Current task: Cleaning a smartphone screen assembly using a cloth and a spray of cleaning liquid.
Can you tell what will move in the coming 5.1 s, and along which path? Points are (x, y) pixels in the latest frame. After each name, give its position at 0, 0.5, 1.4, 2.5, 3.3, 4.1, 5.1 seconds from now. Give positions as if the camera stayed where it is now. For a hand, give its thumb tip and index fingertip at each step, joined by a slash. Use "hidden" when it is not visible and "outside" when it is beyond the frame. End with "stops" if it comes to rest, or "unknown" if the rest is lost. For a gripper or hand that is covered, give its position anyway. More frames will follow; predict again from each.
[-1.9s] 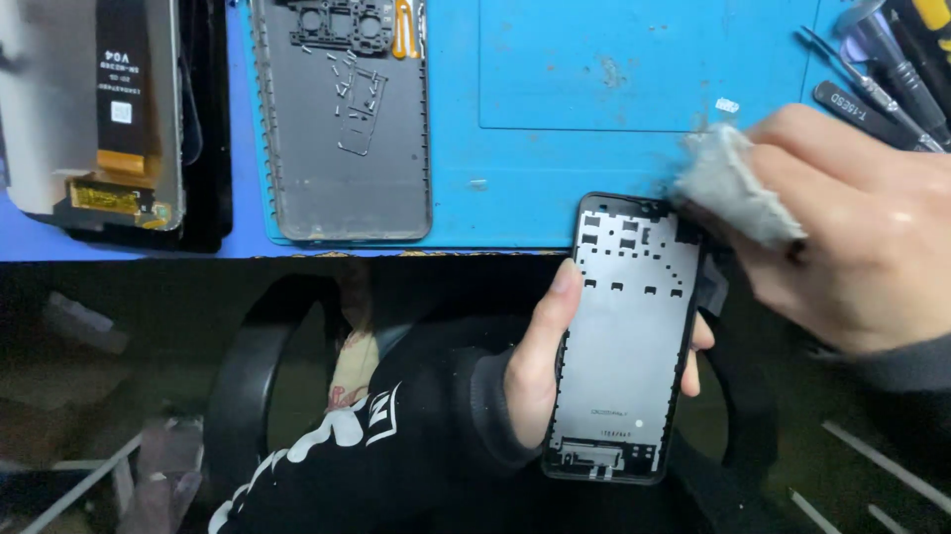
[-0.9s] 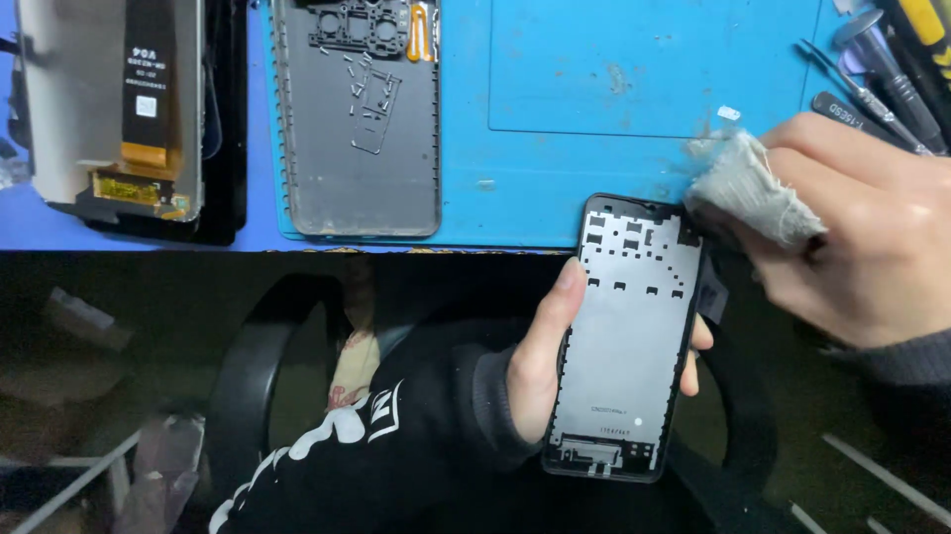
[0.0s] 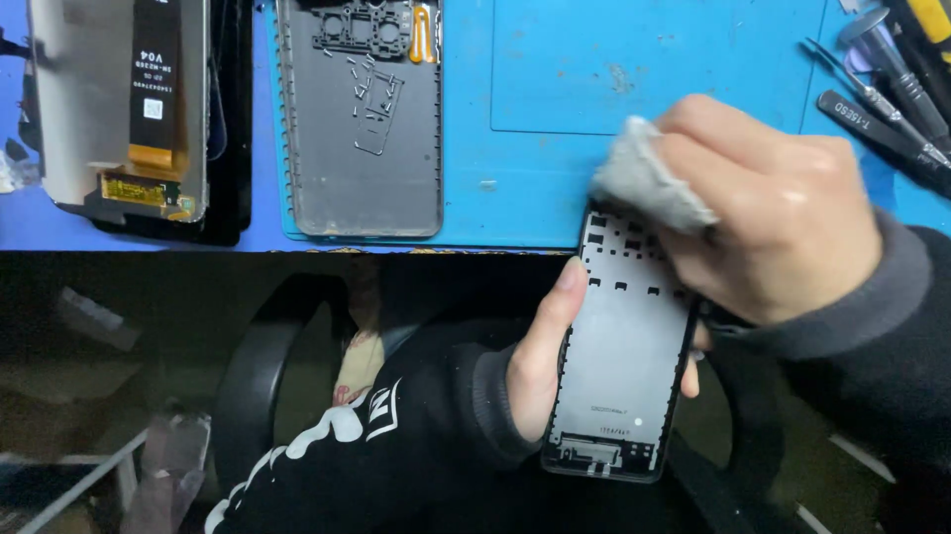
off-white cleaning cloth: (648, 178) (729, 194) (797, 249) (710, 313) (718, 283) (687, 256) (641, 253)
left hand: (557, 261)/(671, 335) (554, 262)/(668, 327) (548, 261)/(675, 302) (553, 279)/(684, 304) (554, 280)/(674, 300) (551, 267)/(666, 317) (563, 282)/(672, 358)
right hand: (666, 212)/(646, 163) (711, 229)/(690, 173) (757, 262)/(761, 238) (725, 364)/(713, 307) (718, 325)/(718, 287) (728, 288)/(699, 250) (690, 280)/(659, 244)

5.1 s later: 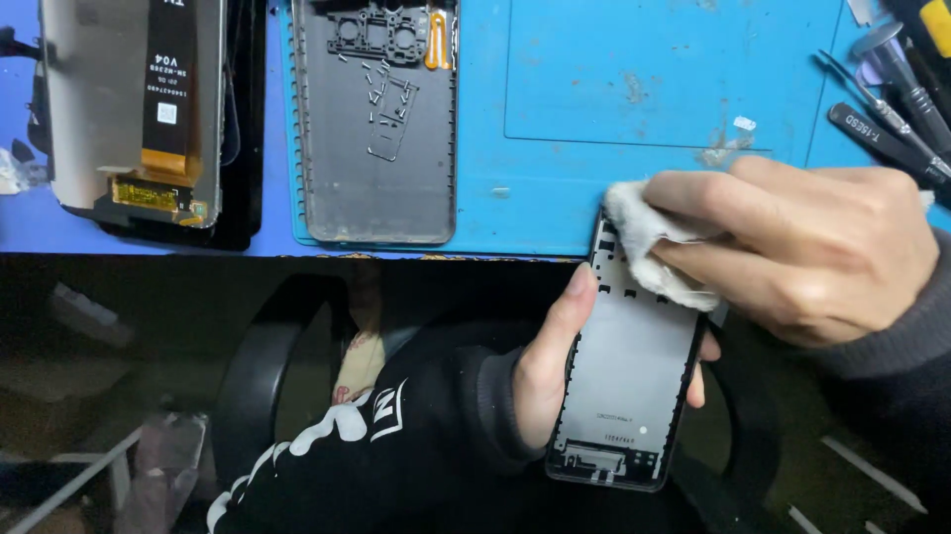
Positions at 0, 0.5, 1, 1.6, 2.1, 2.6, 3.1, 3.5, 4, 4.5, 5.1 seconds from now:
black smartphone frame with silver plate: (630, 347) (623, 353) (625, 352) (612, 335) (625, 352) (697, 174) (606, 204) (593, 246) (573, 224) (598, 224) (599, 216)
off-white cleaning cloth: (651, 242) (630, 257) (632, 254) (818, 212) (738, 199) (884, 169) (795, 205) (814, 200) (840, 230) (845, 200) (833, 257)
left hand: (569, 272)/(681, 351) (568, 266)/(674, 361) (572, 270)/(668, 337) (561, 246)/(668, 303) (606, 270)/(675, 380) (505, 256)/(723, 193) (671, 214)/(710, 133) (681, 246)/(713, 163) (619, 210)/(619, 137) (660, 219)/(676, 144) (665, 233)/(690, 167)
right hand: (701, 271)/(670, 233) (680, 281)/(639, 239) (678, 288)/(649, 247) (784, 254)/(761, 195) (694, 234)/(714, 192) (894, 109)/(884, 93) (764, 205)/(754, 182) (771, 187)/(776, 170) (826, 204)/(811, 185) (802, 192)/(792, 174) (780, 264)/(793, 227)

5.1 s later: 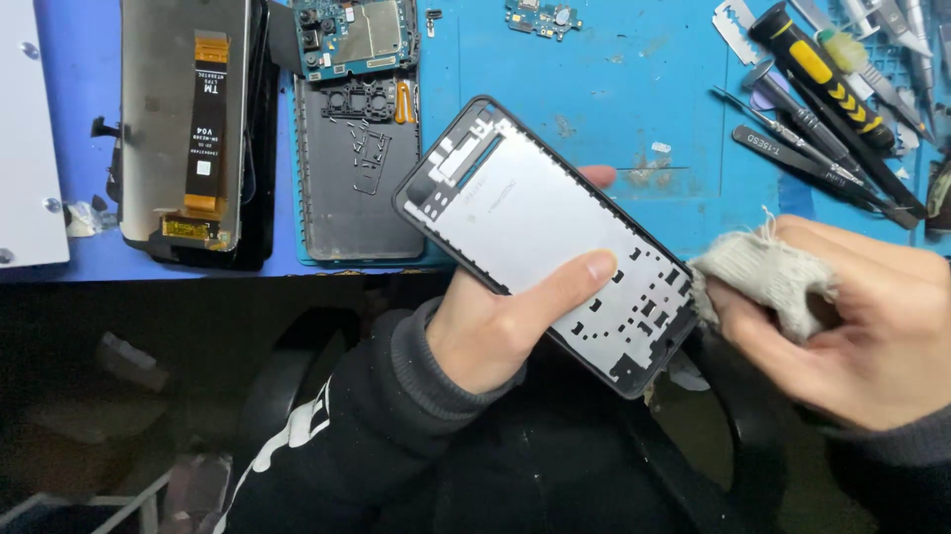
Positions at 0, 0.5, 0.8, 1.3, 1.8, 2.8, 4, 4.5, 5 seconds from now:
black smartphone frame with silver plate: (550, 249) (561, 216) (595, 245) (593, 260) (551, 207) (590, 234) (559, 224) (589, 253) (565, 244)
off-white cleaning cloth: (761, 276) (748, 279) (723, 177) (782, 173) (753, 271) (720, 186) (733, 267) (713, 205) (695, 236)
left hand: (601, 260)/(622, 206) (598, 251)/(618, 219) (627, 295)/(641, 242) (623, 305)/(633, 250) (588, 246)/(601, 210) (626, 281)/(643, 232) (602, 264)/(618, 224) (615, 284)/(630, 242) (605, 287)/(623, 232)
right hand: (719, 284)/(725, 252) (703, 298)/(714, 264) (672, 190)/(682, 174) (725, 170)/(736, 146) (705, 290)/(716, 248) (678, 210)/(699, 173) (693, 279)/(705, 242) (670, 222)/(692, 190) (654, 242)/(680, 199)

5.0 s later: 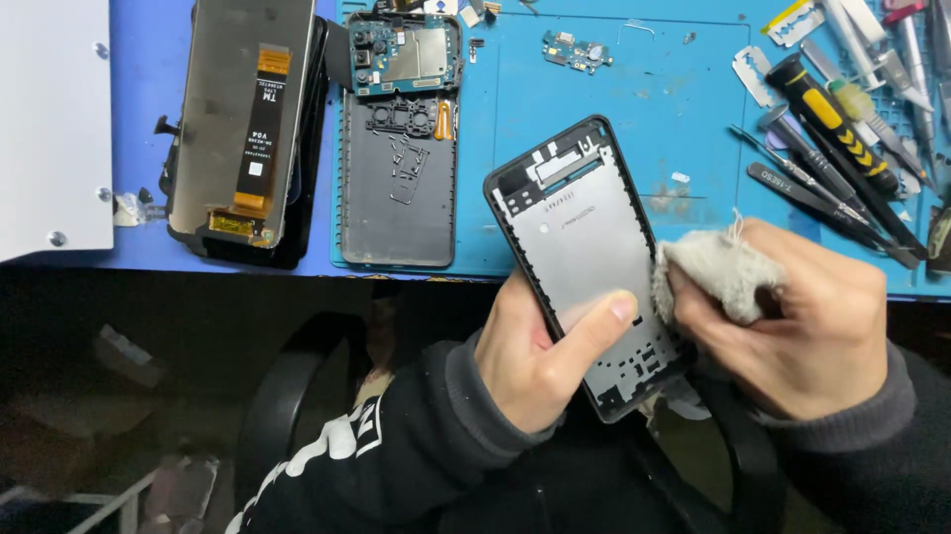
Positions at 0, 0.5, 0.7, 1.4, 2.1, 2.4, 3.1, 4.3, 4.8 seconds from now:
black smartphone frame with silver plate: (591, 271) (588, 267) (566, 250) (624, 300) (568, 259) (633, 302) (596, 262) (610, 230) (610, 234)
off-white cleaning cloth: (716, 271) (712, 244) (711, 277) (707, 170) (702, 266) (728, 174) (828, 334) (827, 317) (798, 345)
left hand: (630, 316)/(647, 263) (619, 297)/(630, 260) (613, 296)/(624, 261) (640, 338)/(653, 312) (613, 305)/(625, 266) (662, 341)/(672, 292) (610, 277)/(624, 242) (653, 349)/(617, 231) (614, 300)/(617, 289)
right hand: (676, 274)/(704, 236) (676, 262)/(702, 235) (674, 283)/(696, 253) (658, 169)/(693, 159) (660, 272)/(674, 241) (684, 192)/(709, 171) (778, 344)/(780, 332) (775, 326)/(778, 307) (768, 340)/(785, 308)

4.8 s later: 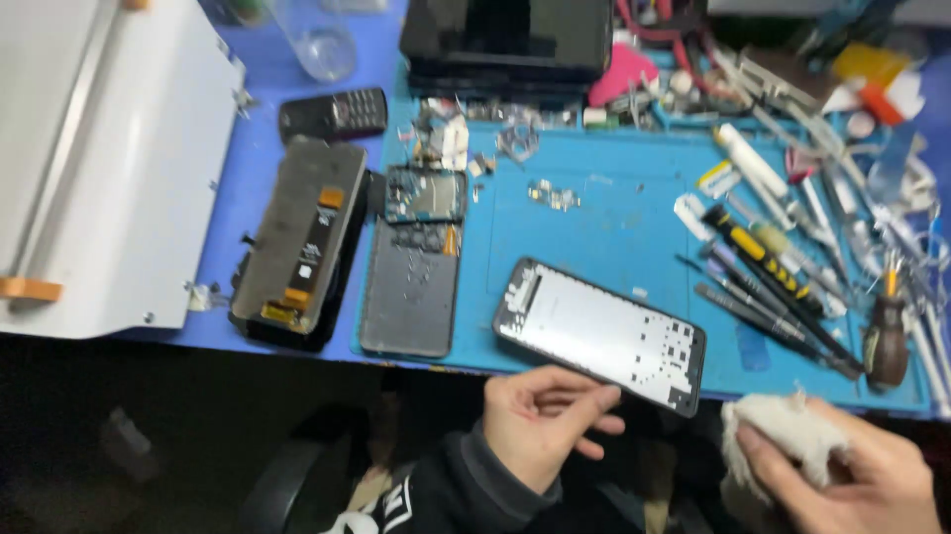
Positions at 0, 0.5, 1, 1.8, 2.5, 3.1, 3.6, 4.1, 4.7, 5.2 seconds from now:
black smartphone frame with silver plate: (600, 335) (607, 304) stops
off-white cleaning cloth: (779, 442) (577, 477) (441, 473) (235, 491) (75, 509) (103, 474) (153, 482) (178, 480) outside (551, 469)
clear plastic spray bottle: (319, 36) (319, 36) (319, 36) (306, 276) outside (267, 377) (302, 100) outside stops
left hand: (606, 392)/(609, 383) (574, 507)/(592, 412) (453, 518)/(446, 481) (222, 470)/(223, 459) outside/(131, 453) (32, 449)/(144, 425) (95, 440)/(186, 427) (121, 444)/(200, 439) (417, 482)/(446, 498) (594, 453)/(600, 434)
right hand: (752, 437)/(762, 407) (622, 472)/(593, 449) (427, 167)/(406, 90) unknown

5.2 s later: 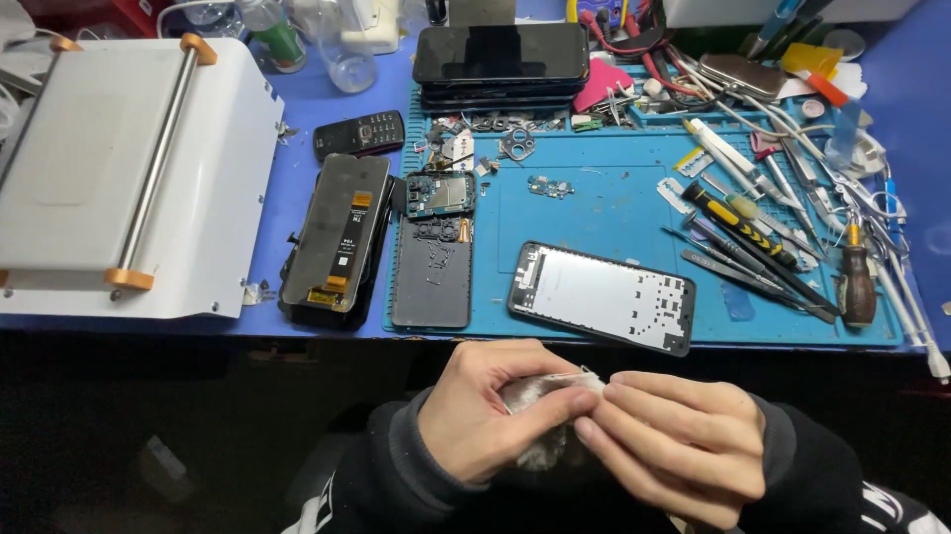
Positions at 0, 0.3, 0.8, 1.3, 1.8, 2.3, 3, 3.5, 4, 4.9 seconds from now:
black smartphone frame with silver plate: (600, 298) (600, 298) (600, 298) (600, 298) (600, 298) (600, 298) (585, 341) (578, 341) stops
off-white cleaning cloth: (550, 415) (609, 381) (604, 374) (615, 375) (654, 403) (748, 457) (726, 364) (701, 376) (711, 383) (663, 360)
left hand: (582, 398)/(586, 388) (597, 359)/(602, 328) (600, 319)/(603, 301) (617, 322)/(614, 315) (622, 382)/(631, 380) (650, 422)/(660, 405) (620, 401)/(644, 432) (622, 370)/(637, 371) (619, 372)/(643, 380) (627, 376)/(649, 386)
right hand: (615, 433)/(589, 420) (656, 379)/(672, 370) (629, 372)/(632, 379) (646, 378)/(650, 369) (651, 384)/(671, 335) (746, 409)/(725, 389) (688, 352)/(679, 318) (663, 359)/(659, 333) (678, 374)/(668, 337) (640, 355)/(630, 313)

